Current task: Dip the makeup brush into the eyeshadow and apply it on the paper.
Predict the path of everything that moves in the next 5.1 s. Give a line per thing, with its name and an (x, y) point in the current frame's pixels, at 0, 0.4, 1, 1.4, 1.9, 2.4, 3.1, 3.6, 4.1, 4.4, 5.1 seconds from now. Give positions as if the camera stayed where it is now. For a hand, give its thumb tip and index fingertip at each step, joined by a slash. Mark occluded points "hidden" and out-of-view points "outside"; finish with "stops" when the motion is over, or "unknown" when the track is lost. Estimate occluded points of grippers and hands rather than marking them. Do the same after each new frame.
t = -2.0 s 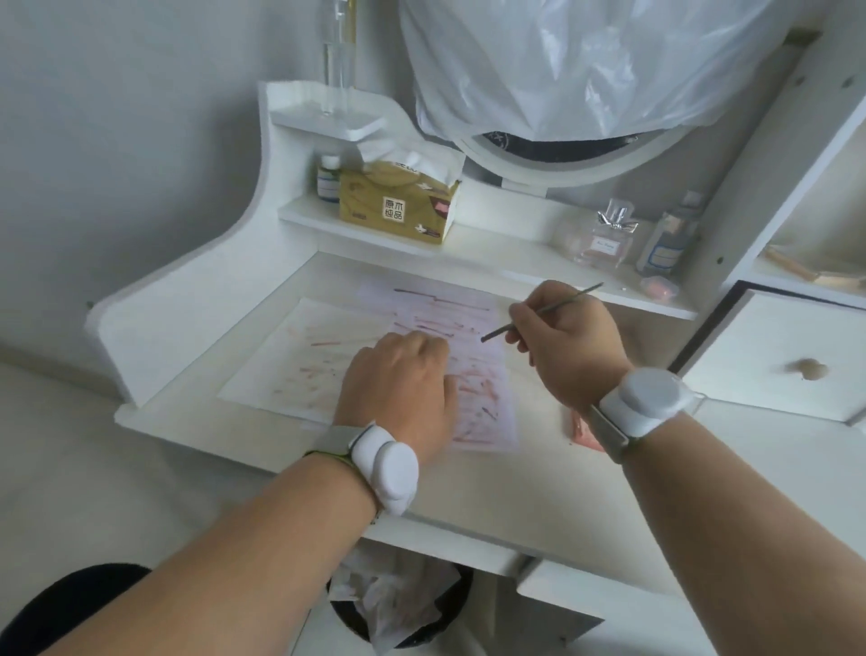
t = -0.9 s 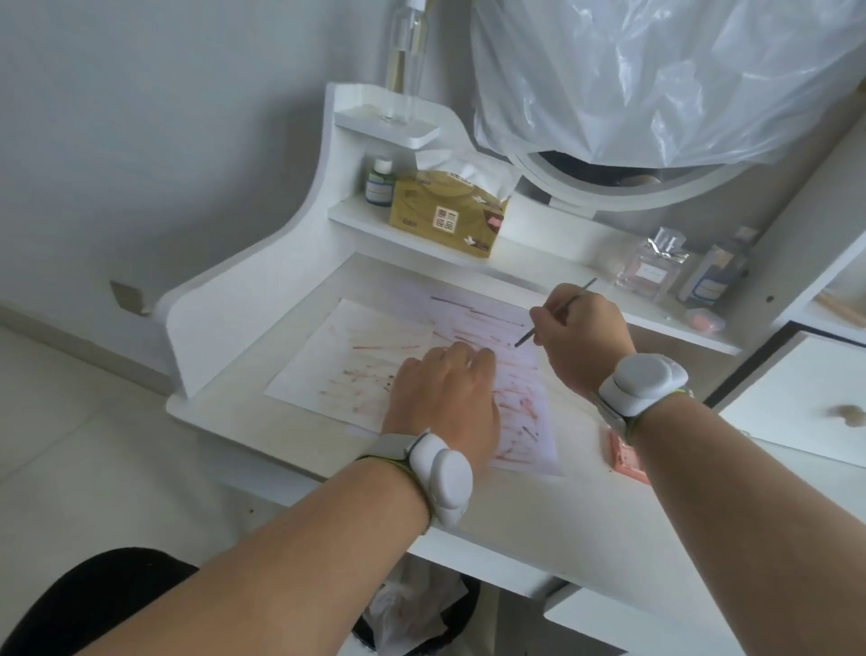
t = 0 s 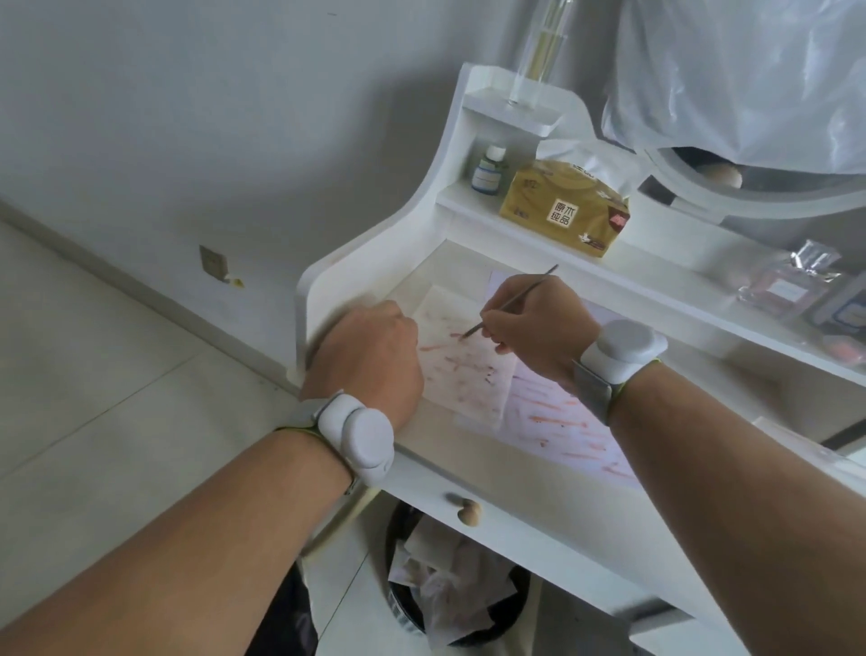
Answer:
thin makeup brush: (510, 302) (516, 309) (475, 327) (629, 340) outside outside outside outside outside outside (610, 336)
stained white tissue: (447, 354) (451, 357) (438, 352) (454, 354) (442, 346) (442, 346) (442, 346) (442, 346) (442, 346) (442, 346) (432, 300)
left hand: (394, 344)/(404, 348) (394, 345)/(408, 347) (396, 344)/(402, 350) (392, 344)/(404, 348) (681, 444)/(698, 422) (787, 523)/(780, 471) (786, 516)/(774, 475) (782, 516)/(775, 474) (789, 520)/(774, 482) (752, 455)/(758, 426) (475, 337)/(463, 330)
right hand: (494, 316)/(486, 323) (497, 326)/(488, 331) (463, 352)/(439, 356) (600, 364)/(582, 361) outside outside outside outside outside outside (597, 349)/(578, 347)

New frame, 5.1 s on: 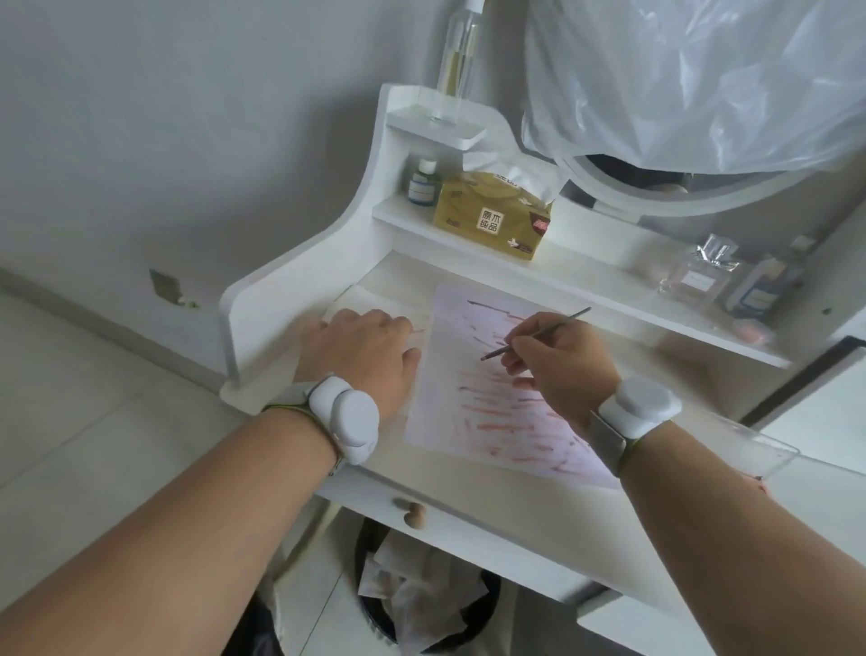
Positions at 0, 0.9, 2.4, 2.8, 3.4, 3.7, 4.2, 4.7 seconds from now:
thin makeup brush: (537, 334) (486, 312) (441, 335) (481, 362) outside outside (851, 498) (859, 498)
stained white tissue: (372, 311) (352, 334) (376, 349) (378, 351) (356, 340) stops
left hand: (411, 344)/(403, 338) (416, 368)/(430, 366) (335, 362)/(368, 352) (327, 361)/(364, 354) (615, 438)/(631, 414) (730, 507)/(723, 459) (706, 494)/(707, 451) (707, 495)/(709, 451)
right hand: (527, 347)/(509, 346) (477, 325)/(469, 339) (423, 350)/(413, 363) (463, 374)/(457, 389) (827, 466)/(835, 477) (825, 491)/(820, 494) (805, 492)/(792, 494) (815, 496)/(794, 497)

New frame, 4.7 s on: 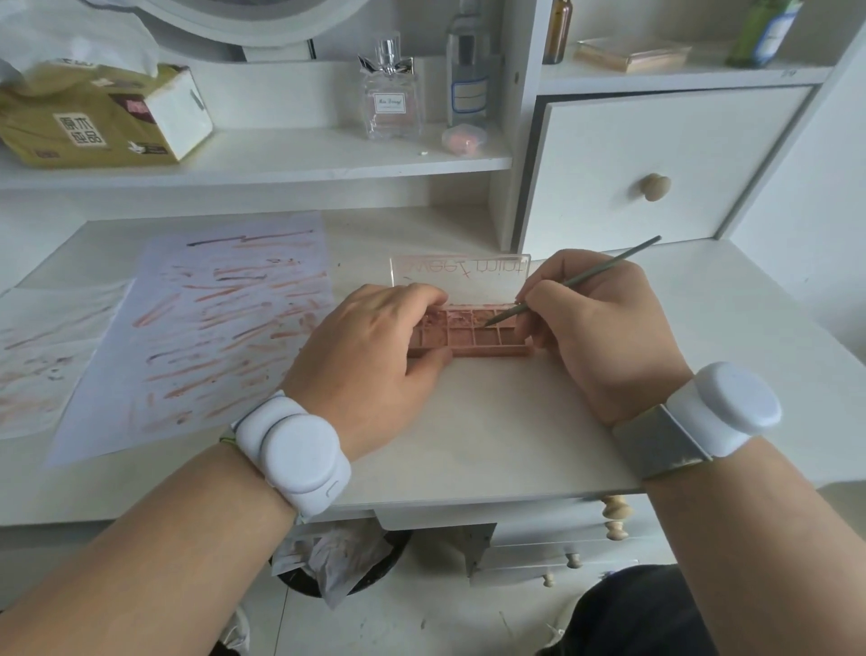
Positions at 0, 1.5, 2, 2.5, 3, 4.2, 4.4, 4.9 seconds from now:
thin makeup brush: (574, 281) (598, 271) (130, 317) (103, 339) (153, 335) (591, 282) (605, 279) (594, 269)
left hand: (442, 349)/(439, 299) (436, 350)/(433, 304) (29, 381)/(74, 359) (39, 396)/(107, 373) (37, 392)/(110, 375) (499, 347)/(492, 302) (497, 346)/(490, 304) (481, 343)/(474, 299)
right hand: (538, 299)/(520, 310) (554, 282)/(538, 293) (130, 342)/(108, 360) (109, 364)/(111, 393) (150, 360)/(146, 386) (554, 302)/(543, 319) (568, 295)/(559, 312) (555, 287)/(540, 306)

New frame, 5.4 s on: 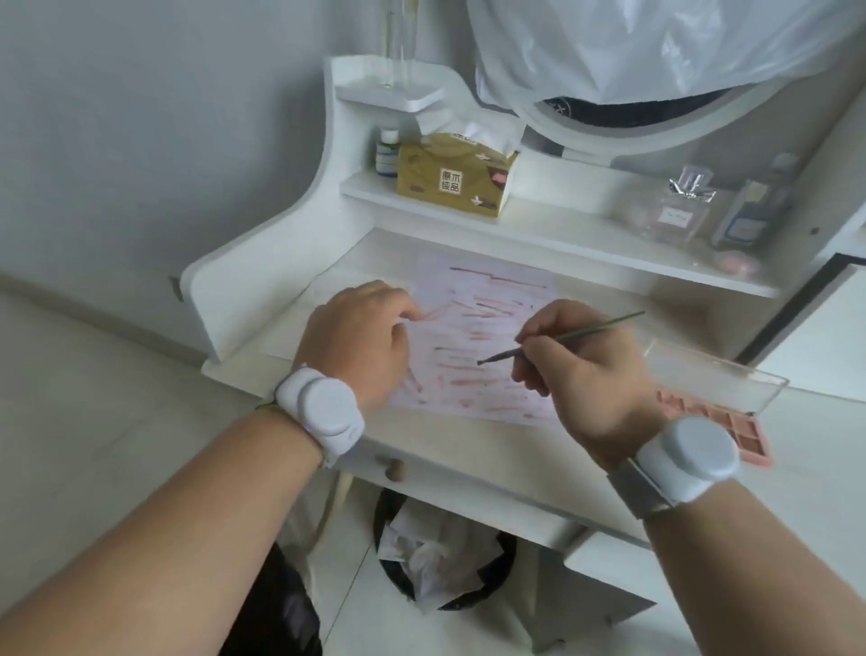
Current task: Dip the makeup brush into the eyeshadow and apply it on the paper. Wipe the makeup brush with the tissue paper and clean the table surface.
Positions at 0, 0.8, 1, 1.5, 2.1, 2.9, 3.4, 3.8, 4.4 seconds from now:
thin makeup brush: (560, 338) (481, 334) (542, 322) (530, 347) (528, 336) (497, 363) stops
stained white tissue: (309, 314) (309, 314) (309, 314) (309, 314) (354, 319) (474, 308) (463, 399) (419, 539) (472, 579)
left hand: (389, 326)/(413, 320) (382, 345)/(402, 340) (381, 343)/(402, 336) (380, 342)/(397, 330) (344, 338)/(361, 308) (479, 324)/(486, 280) (466, 353)/(484, 323) (458, 558)/(442, 556) (494, 591)/(482, 590)
right hand: (533, 349)/(520, 350) (458, 349)/(453, 371) (512, 336)/(497, 342) (516, 349)/(509, 347) (489, 372)/(504, 379) (513, 336)/(502, 309) (491, 398)/(483, 406) (455, 571)/(431, 554) (485, 591)/(486, 590)

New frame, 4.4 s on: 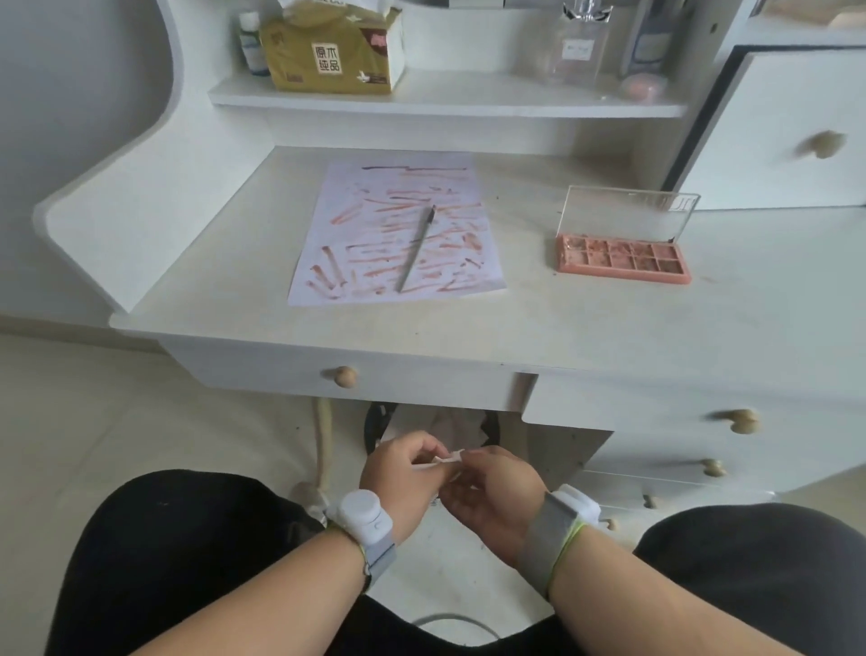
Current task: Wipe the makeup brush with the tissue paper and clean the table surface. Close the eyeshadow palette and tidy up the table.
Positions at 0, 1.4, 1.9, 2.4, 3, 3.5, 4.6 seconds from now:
pink eyeshadow palette with clear lid: (622, 256) (622, 256) (622, 256) (615, 255) (612, 242) (611, 233) (601, 254)
left hand: (463, 459)/(452, 461) (442, 459)/(453, 446) (546, 324)/(565, 317) (554, 223)/(585, 170) (595, 223)/(587, 225) (584, 235)/(584, 237) (574, 244)/(584, 232)
right hand: (457, 462)/(458, 461) (460, 458)/(450, 449) (597, 341)/(567, 317) (690, 193)/(675, 177) (658, 229)/(651, 232) (665, 239)/(647, 244) (634, 255)/(632, 246)

